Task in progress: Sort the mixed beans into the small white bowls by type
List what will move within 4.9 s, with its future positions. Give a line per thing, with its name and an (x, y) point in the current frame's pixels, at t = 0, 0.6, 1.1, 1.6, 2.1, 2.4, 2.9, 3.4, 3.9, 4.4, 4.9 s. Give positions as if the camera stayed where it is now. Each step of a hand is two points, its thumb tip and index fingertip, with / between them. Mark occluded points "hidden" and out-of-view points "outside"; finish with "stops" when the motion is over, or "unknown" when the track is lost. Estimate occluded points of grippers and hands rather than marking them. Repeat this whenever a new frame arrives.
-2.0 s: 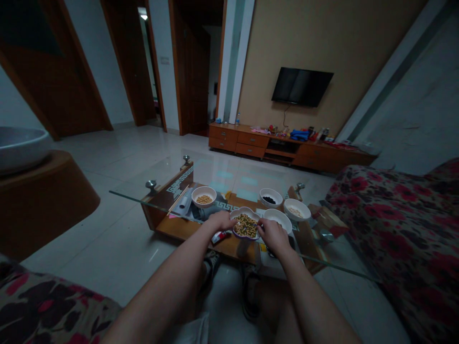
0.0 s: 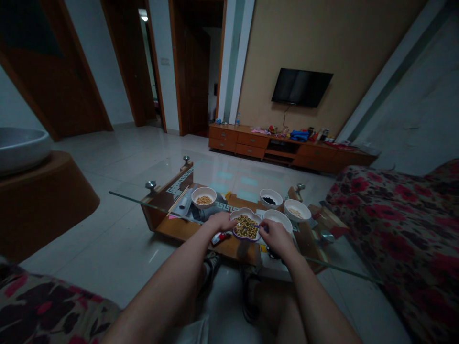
small metal spoon: (257, 226) (255, 224) (255, 224) (255, 224) (257, 222) (275, 217) (272, 220) (256, 227) (256, 227) (256, 226) (274, 218)
right hand: (260, 228)/(260, 227) (258, 229)/(257, 228) (258, 228)/(257, 227) (259, 228)/(257, 228) (260, 225)/(259, 225) (277, 220)/(275, 219) (272, 221)/(270, 221) (260, 229)/(258, 228) (260, 229)/(258, 229) (260, 228)/(257, 227) (276, 219)/(274, 218)

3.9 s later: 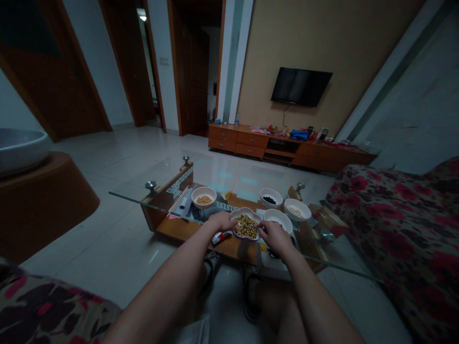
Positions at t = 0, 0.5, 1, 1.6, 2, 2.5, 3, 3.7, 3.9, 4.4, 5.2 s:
small metal spoon: (256, 226) (256, 225) (274, 218) (261, 222) (256, 225) (255, 226) (255, 225) (256, 223) (264, 216) (272, 217) (245, 221)
right hand: (260, 229)/(258, 228) (260, 228)/(258, 227) (276, 219)/(274, 217) (263, 224)/(261, 224) (260, 229)/(258, 228) (259, 229)/(257, 228) (259, 228)/(257, 227) (260, 227)/(258, 225) (269, 220)/(267, 218) (273, 219)/(272, 217) (247, 224)/(246, 225)

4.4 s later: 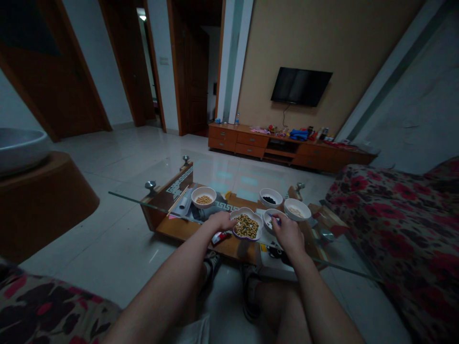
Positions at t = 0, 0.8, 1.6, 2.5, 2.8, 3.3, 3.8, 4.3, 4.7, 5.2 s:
small metal spoon: (273, 217) (245, 221) (251, 223) (250, 226) (249, 226) (249, 226) (249, 225) (263, 219) (275, 218) (260, 221)
right hand: (274, 219)/(272, 217) (247, 224)/(246, 225) (253, 226)/(253, 226) (252, 228)/(249, 227) (251, 228)/(249, 229) (252, 229)/(249, 230) (252, 227)/(248, 227) (267, 220)/(263, 220) (278, 219)/(276, 218) (262, 223)/(259, 223)

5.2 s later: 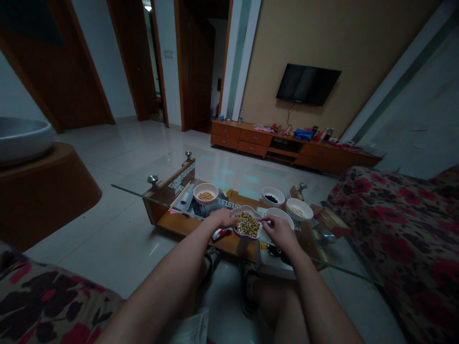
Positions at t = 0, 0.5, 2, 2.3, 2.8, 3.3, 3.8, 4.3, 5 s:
small metal spoon: (262, 220) (255, 222) (255, 222) (255, 222) (255, 222) (265, 213) (274, 215) (258, 224) (257, 224)
right hand: (263, 221)/(261, 221) (257, 224)/(255, 223) (256, 223)/(254, 222) (257, 223)/(254, 222) (256, 224)/(253, 224) (268, 216)/(265, 215) (275, 216)/(273, 215) (259, 225)/(259, 225) (258, 225)/(257, 226)

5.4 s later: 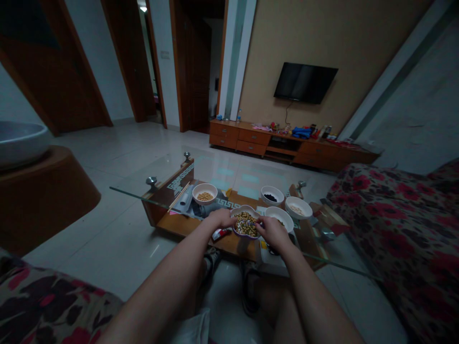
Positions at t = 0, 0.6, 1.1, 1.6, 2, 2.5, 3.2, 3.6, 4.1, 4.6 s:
small metal spoon: (256, 222) (274, 214) (278, 216) (257, 224) (258, 225) (257, 226) (258, 222) (266, 216) (279, 216) (263, 219)
right hand: (257, 224)/(256, 225) (275, 215)/(275, 216) (280, 218)/(280, 218) (259, 227)/(257, 228) (260, 229)/(259, 230) (260, 229)/(259, 231) (259, 224)/(257, 225) (269, 217)/(267, 218) (282, 218)/(282, 219) (267, 220)/(266, 221)

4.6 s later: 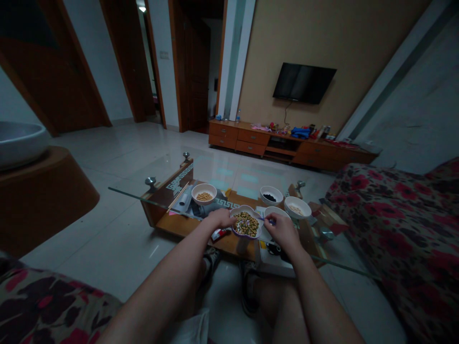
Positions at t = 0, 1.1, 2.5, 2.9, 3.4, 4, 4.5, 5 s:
small metal spoon: (263, 219) (259, 224) (258, 224) (258, 223) (275, 214) (259, 222) stops
right hand: (266, 219)/(265, 221) (261, 226)/(261, 227) (261, 226)/(260, 227) (260, 225)/(260, 226) (277, 216)/(276, 216) (261, 223)/(260, 224) stops

